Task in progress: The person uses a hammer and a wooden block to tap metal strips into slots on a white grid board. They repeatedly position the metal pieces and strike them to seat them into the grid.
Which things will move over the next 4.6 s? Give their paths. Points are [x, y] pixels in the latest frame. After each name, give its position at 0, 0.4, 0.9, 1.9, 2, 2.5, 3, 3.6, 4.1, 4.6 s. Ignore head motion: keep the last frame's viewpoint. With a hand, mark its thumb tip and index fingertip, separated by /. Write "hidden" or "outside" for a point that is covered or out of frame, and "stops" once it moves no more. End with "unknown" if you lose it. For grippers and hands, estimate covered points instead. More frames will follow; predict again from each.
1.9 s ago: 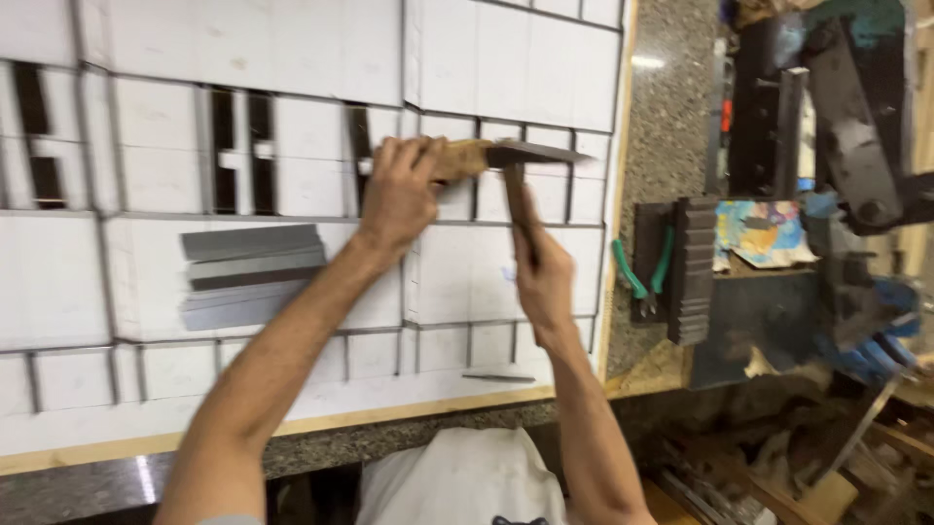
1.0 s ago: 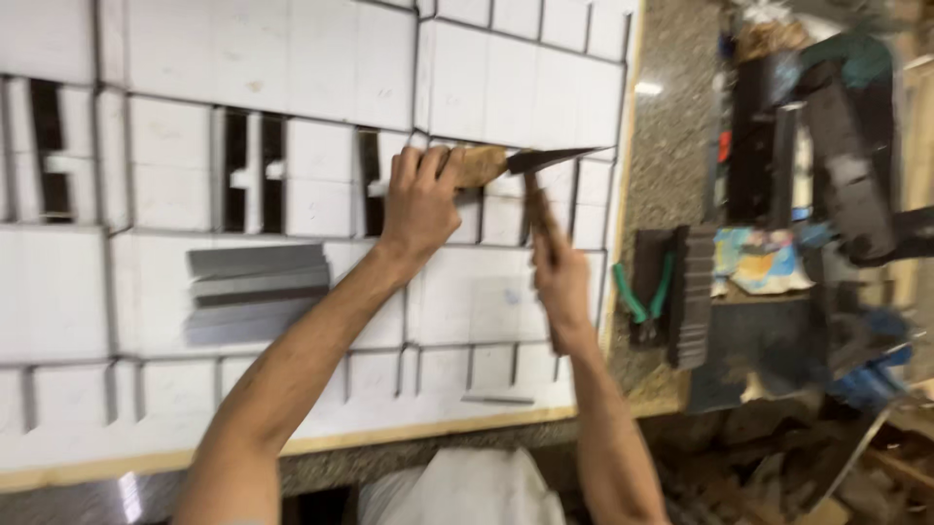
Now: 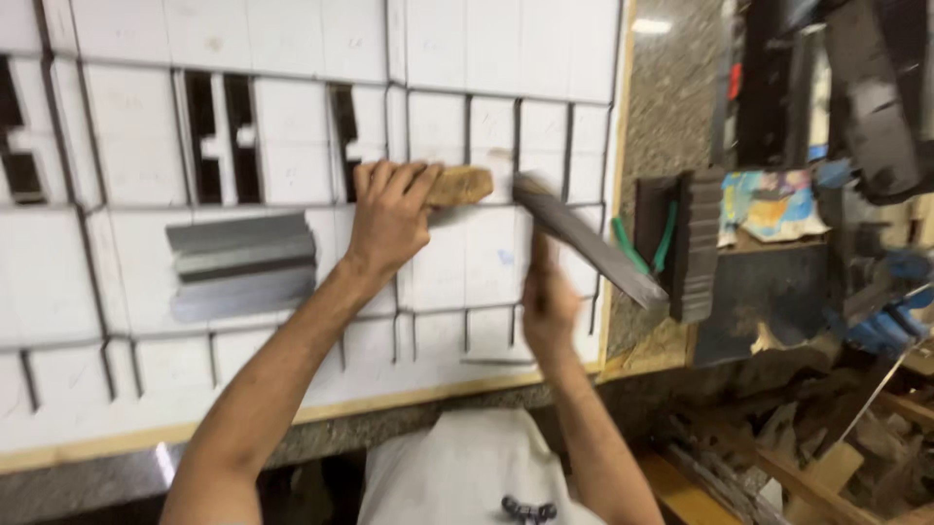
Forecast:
wooden-handled hammer: [546, 248] [574, 210] [509, 168] [579, 285] [577, 289] [553, 304] [543, 336] [537, 325] stops
wooden block: [441, 187] [441, 163] [436, 145] [455, 266] [455, 266] [455, 266] [467, 313] [555, 404] [493, 369] [433, 361]
notched dark metal strip: [343, 137] [343, 137] [343, 137] [343, 137] [343, 137] [343, 137] [343, 137] [343, 137] [321, 166] [352, 150]
left hand: [427, 205]/[439, 167] [426, 186]/[432, 145] [422, 163]/[429, 120] [472, 194]/[455, 197] [481, 186]/[457, 194] [470, 174]/[457, 185] [476, 327]/[465, 289] [564, 411]/[527, 379] [331, 243]/[304, 231] [328, 211]/[320, 204]
right hand: [529, 267]/[535, 229] [556, 243]/[578, 201] [511, 200]/[521, 154] [581, 298]/[589, 262] [579, 299]/[589, 263] [568, 320]/[566, 285] [565, 361]/[548, 327] [543, 453]/[570, 370] [483, 388]/[503, 332] [429, 386]/[448, 332]

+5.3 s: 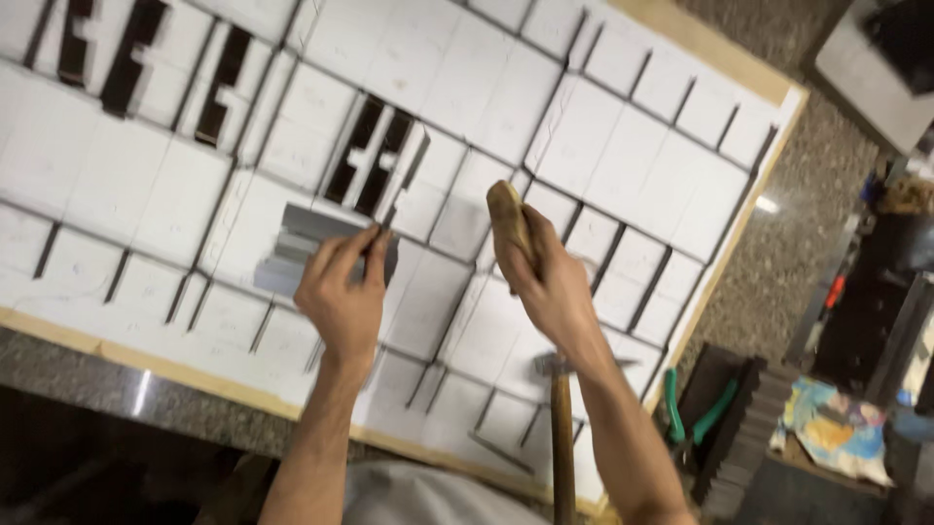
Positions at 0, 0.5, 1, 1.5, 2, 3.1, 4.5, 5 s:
wooden block: [512, 233] [536, 221] [544, 246] [525, 177] [474, 116] [488, 104] [442, 151] [442, 140]
notched dark metal strip: [407, 178] [434, 188] [440, 184] [438, 182] [439, 180] [437, 184] [421, 195] [417, 196]
left hand: [385, 229]/[373, 220] [412, 233]/[404, 219] [426, 225]/[422, 225] [426, 223]/[421, 228] [427, 227]/[423, 226] [423, 231]/[422, 228] [418, 223]/[414, 218] [411, 225]/[409, 217]
right hand: [509, 236]/[526, 185] [539, 253]/[558, 211] [554, 272]/[565, 231] [530, 212]/[555, 162] [467, 163]/[470, 116] [483, 153]/[493, 104] [456, 183]/[447, 138] [455, 184]/[451, 140]

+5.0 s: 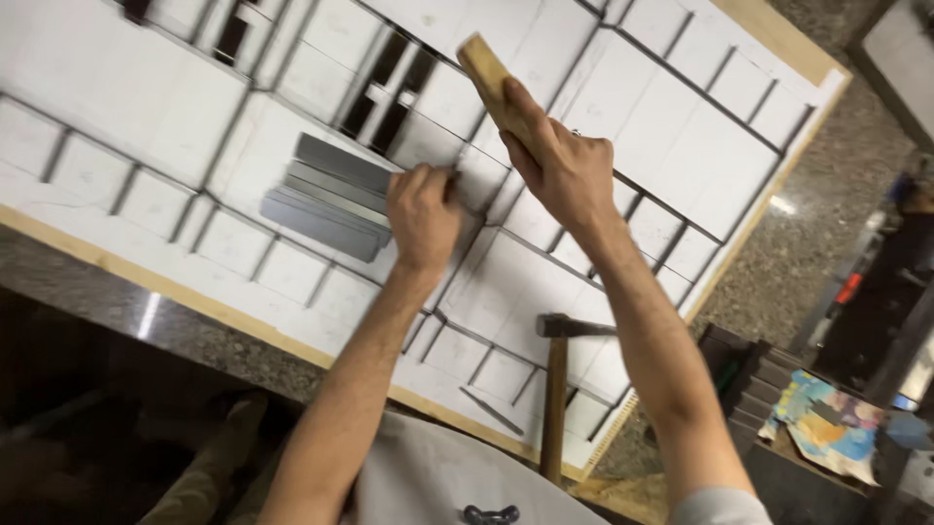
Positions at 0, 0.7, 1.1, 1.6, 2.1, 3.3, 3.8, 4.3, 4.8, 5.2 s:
wooden-handled hammer: [556, 378] [556, 378] [556, 378] [556, 378] [556, 378] [556, 378] [556, 378] [560, 393] [541, 371] [473, 289]
wooden block: [501, 95] [563, 137] [554, 148] [516, 111] [516, 117] [487, 179] [444, 229] [374, 196] [393, 149] [411, 156]
left hand: [450, 185]/[450, 177] [430, 193]/[438, 179] [447, 196]/[445, 189] [437, 195]/[444, 185] [435, 197]/[439, 189] [435, 202]/[435, 187] [441, 278]/[451, 250] [386, 231]/[361, 175] [383, 176]/[393, 127] [395, 173]/[417, 134]
right hand: [503, 146]/[510, 96] [566, 178]/[586, 129] [558, 186]/[578, 139] [513, 146]/[529, 104] [512, 157]/[533, 114] [498, 209]/[504, 162] [470, 297]/[472, 241] [547, 402]/[584, 378] [521, 369]/[540, 345] [441, 291]/[479, 258]

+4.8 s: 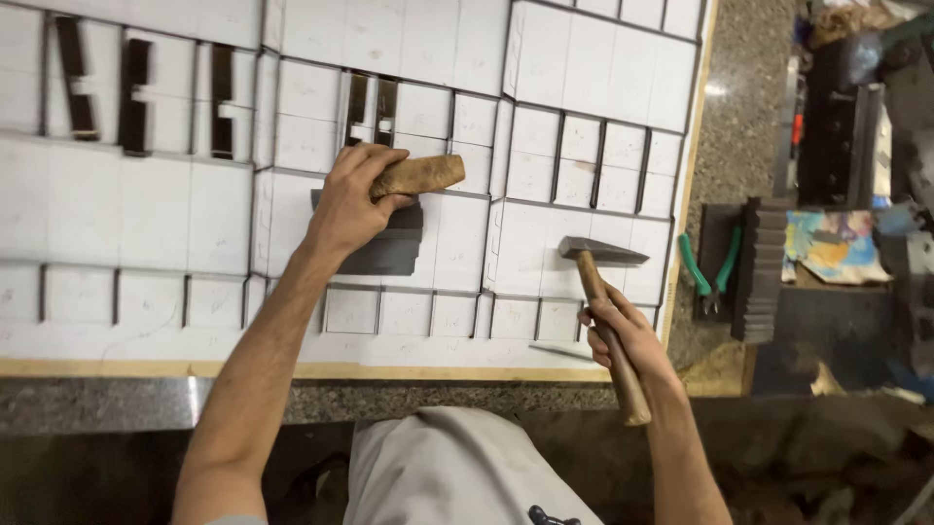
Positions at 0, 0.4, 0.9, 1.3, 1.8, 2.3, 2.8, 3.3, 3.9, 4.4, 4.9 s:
wooden-handled hammer: [601, 303] [547, 276] [485, 245] [489, 240] [481, 209] [496, 189] [568, 243] [602, 168] [528, 86] [564, 106] [529, 241]
wooden block: [409, 178] [421, 177] [423, 180] [421, 177] [421, 145] [418, 141] [397, 102] [328, 163] [309, 174] [310, 190] [326, 222]
left hand: [410, 204]/[401, 159] [413, 197]/[418, 156] [402, 189]/[420, 157] [401, 183]/[418, 153] [403, 160]/[414, 126] [403, 161]/[410, 122] [401, 130]/[380, 84] [333, 181]/[310, 143] [308, 192]/[289, 154] [311, 209]/[288, 172] [328, 245]/[305, 206]
right hand: [587, 308]/[588, 284] [505, 275]/[531, 233] [479, 262]/[492, 222] [464, 259]/[483, 211] [473, 227]/[489, 184] [475, 216]/[490, 162] [532, 244]/[572, 214] [540, 106]/[541, 133] [466, 29]/[477, 62] [531, 73]/[535, 101] [510, 248]/[489, 218]

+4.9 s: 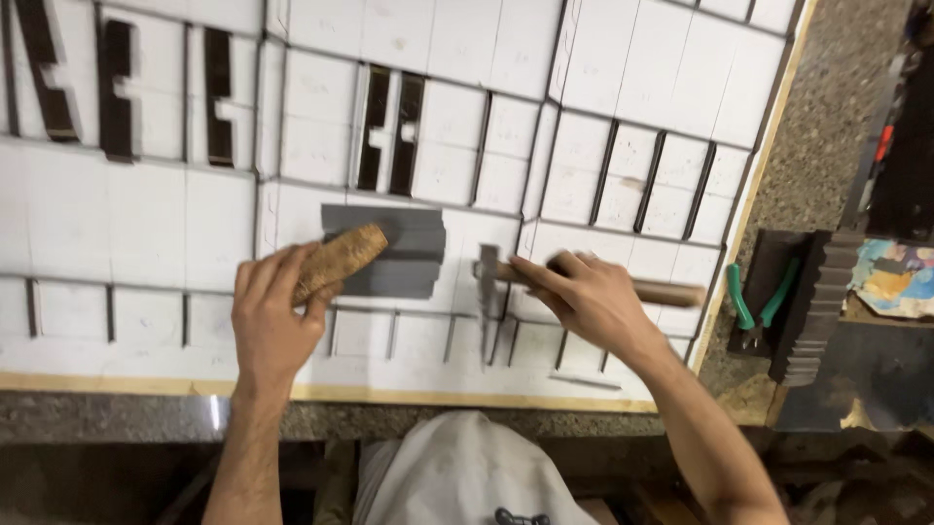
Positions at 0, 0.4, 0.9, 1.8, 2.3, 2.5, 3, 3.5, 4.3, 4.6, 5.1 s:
wooden-handled hammer: [555, 281] [534, 262] [606, 311] [645, 321] stops
wooden block: [333, 262] [335, 271] [338, 279] [591, 323] [595, 269] [573, 250] [571, 246] [566, 242] [441, 88] [449, 75] [433, 77]
notched dark metal strip: [407, 134] [407, 134] [407, 134] [403, 151] [370, 170] [396, 183] [415, 164] [420, 143] [422, 151] stops
left hand: [336, 287]/[310, 246] [333, 301]/[315, 261] [340, 308]/[314, 272] [417, 182]/[385, 165] [387, 185]/[364, 173] [392, 199]/[367, 173] [368, 186]/[382, 164] [405, 186]/[398, 177] [415, 195]/[412, 186] [415, 200]/[413, 186] [414, 192]/[412, 181]
right hand: [533, 291]/[513, 257] [526, 269]/[485, 242] [585, 319]/[585, 286] [585, 342]/[588, 302] [585, 291]/[591, 249] [568, 273]/[574, 234] [567, 263]/[570, 228] [562, 261]/[569, 223] [464, 129]/[457, 68] [459, 122]/[459, 69] [451, 120]/[441, 68]

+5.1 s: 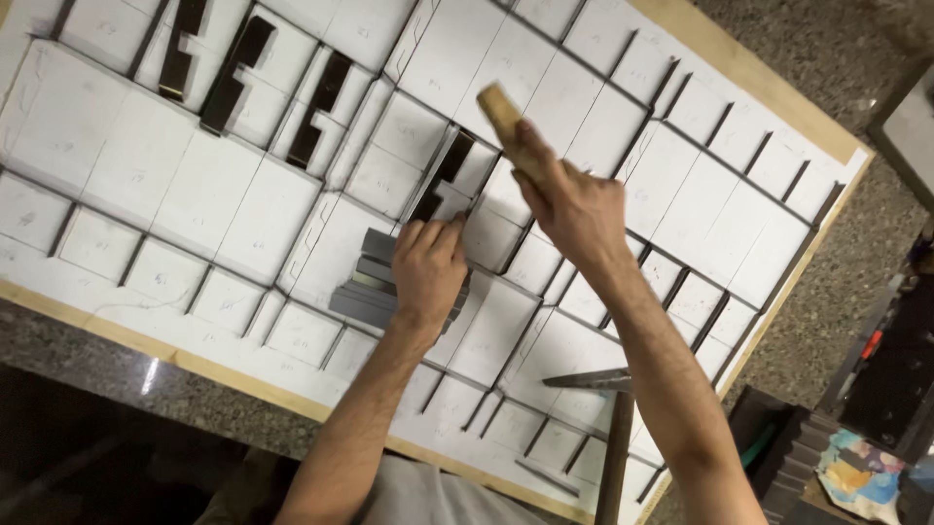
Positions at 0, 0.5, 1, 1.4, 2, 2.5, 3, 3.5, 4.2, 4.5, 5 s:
wooden block: [515, 136] [503, 145] [507, 142] [528, 131] [539, 153] [509, 147] [491, 169] [482, 194] [487, 246] [472, 240] [462, 222]
notched dark metal strip: [479, 194] [475, 195] [463, 212] [461, 208] [462, 205] [463, 199] [459, 218] [458, 220] [447, 213] stops
left hand: [455, 226]/[458, 215] [453, 238]/[456, 227] [456, 230]/[458, 222] [449, 241]/[453, 228] [449, 233]/[445, 221] [443, 234]/[443, 224] [447, 236]/[447, 226] [449, 240]/[452, 229] [238, 291]/[215, 277] [231, 298]/[200, 287] [235, 294]/[210, 281]
right hand: [515, 176]/[527, 131] [506, 177]/[510, 131] [507, 167]/[519, 115] [510, 174]/[526, 131] [541, 186]/[558, 140] [519, 189]/[535, 146] [499, 196]/[500, 154] [489, 230]/[491, 190] [465, 268]/[464, 246] [452, 267]/[447, 244] [487, 258]/[470, 218]

